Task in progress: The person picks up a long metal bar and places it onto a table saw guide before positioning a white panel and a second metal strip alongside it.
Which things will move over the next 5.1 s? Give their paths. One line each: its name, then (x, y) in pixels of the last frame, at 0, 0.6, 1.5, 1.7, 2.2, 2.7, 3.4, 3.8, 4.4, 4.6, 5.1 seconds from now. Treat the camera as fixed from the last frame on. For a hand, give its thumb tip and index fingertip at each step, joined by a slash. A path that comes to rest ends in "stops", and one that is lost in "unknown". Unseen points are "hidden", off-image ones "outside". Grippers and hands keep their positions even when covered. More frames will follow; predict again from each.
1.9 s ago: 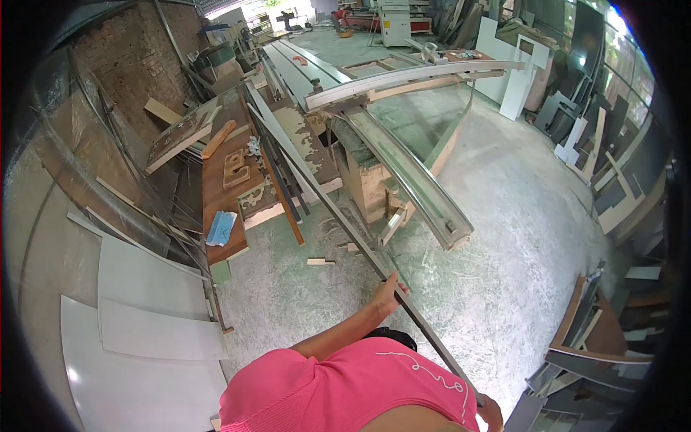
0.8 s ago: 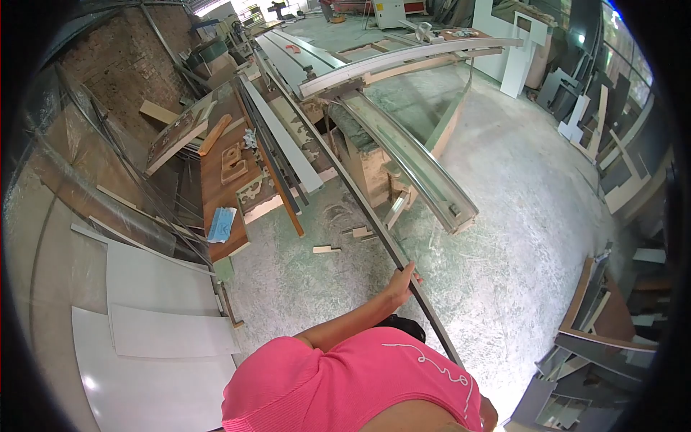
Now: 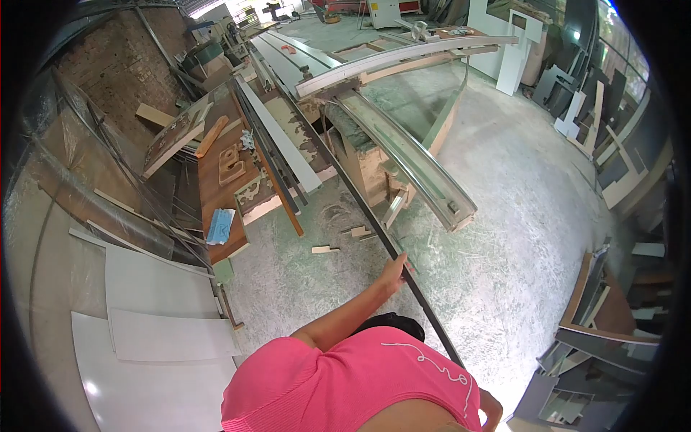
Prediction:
long dark narrow bar: (365, 207) (350, 193) (334, 191) (326, 191) (314, 183) (312, 162) (316, 138) (318, 134) (317, 137) (317, 134) (314, 129)
left hand: (405, 252)/(406, 257) (394, 242)/(387, 239) (377, 254)/(370, 248) (369, 255)/(361, 248) (356, 252)/(352, 241) (350, 211)/(342, 205) (344, 172)/(330, 160) (342, 172)/(326, 158) (338, 166)/(327, 154) (338, 162)/(327, 152) (335, 157)/(324, 145)
right hand: (466, 400)/(466, 391) (454, 375)/(455, 370) (416, 353)/(422, 350) (402, 346)/(409, 347) (379, 322)/(386, 321) (371, 275)/(373, 281) (372, 233)/(369, 240) (374, 230)/(370, 236) (377, 250)/(382, 233) (377, 243)/(383, 225) (371, 231)/(375, 216)

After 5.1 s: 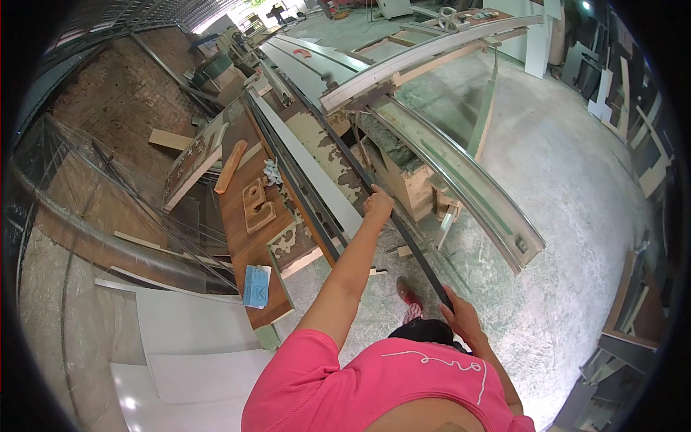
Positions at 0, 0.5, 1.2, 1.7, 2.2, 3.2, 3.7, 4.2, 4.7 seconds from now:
long dark narrow bar: (358, 171) (355, 166) (354, 160) (350, 155) (347, 144) (342, 131) (337, 125) (333, 121) (325, 113)
left hand: (386, 199)/(371, 183) (380, 193)/(367, 177) (382, 188)/(365, 175) (374, 181)/(360, 166) (368, 173)/(354, 159) (359, 159)/(346, 146) (358, 154)/(344, 144) (351, 148)/(338, 137) (345, 140)/(332, 130)
right hand: (442, 308)/(447, 286) (437, 299)/(445, 276) (432, 293)/(436, 270) (425, 283)/(429, 260) (419, 268)/(421, 246) (406, 243)/(409, 222) (400, 233)/(403, 212) (392, 219)/(395, 199) (382, 204)/(385, 186)

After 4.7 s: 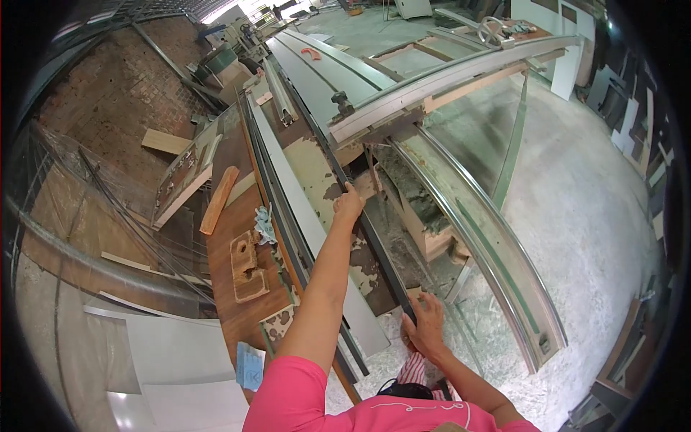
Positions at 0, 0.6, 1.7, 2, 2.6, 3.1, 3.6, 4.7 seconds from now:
long dark narrow bar: (336, 167) (315, 151) (343, 170) (347, 164) (348, 163) (345, 165) (343, 163) (340, 164)
left hand: (360, 200)/(344, 183) (350, 189)/(336, 172) (383, 244)/(363, 229) (382, 244)/(363, 229) (380, 243)/(363, 228) (380, 243)/(364, 227) (380, 243)/(363, 227) (378, 238)/(360, 221)
right hand: (405, 318)/(413, 296) (392, 302)/(394, 276) (397, 309)/(401, 279) (408, 313)/(409, 284) (409, 316)/(410, 289) (408, 316)/(408, 286) (406, 316)/(407, 285) (402, 309)/(403, 280)

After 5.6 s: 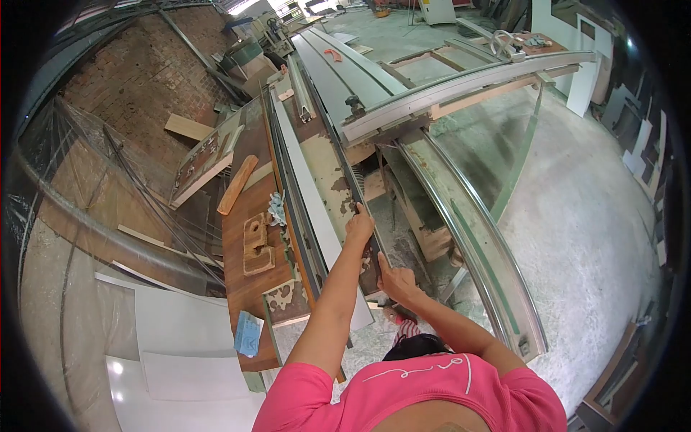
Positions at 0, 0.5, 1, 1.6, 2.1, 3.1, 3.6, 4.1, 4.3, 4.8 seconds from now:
long dark narrow bar: (341, 153) (338, 151) (337, 149) (335, 147) (332, 142) (329, 130) (325, 126) (322, 123) (320, 121) (319, 117)
left hand: (370, 219)/(356, 203) (368, 215)/(354, 201) (368, 215)/(354, 200) (368, 214)/(354, 199) (366, 212)/(352, 197) (359, 197)/(347, 183) (356, 193)/(344, 179) (352, 186)/(341, 172) (350, 183)/(340, 170) (347, 176)/(338, 165)
right hand: (382, 280)/(385, 251) (383, 272)/(381, 249) (383, 271)/(381, 248) (381, 269)/(380, 246) (380, 266)/(379, 243) (367, 254)/(370, 227) (366, 244)/(366, 220) (364, 234)/(363, 211) (362, 230)/(361, 208) (357, 222)/(357, 200)

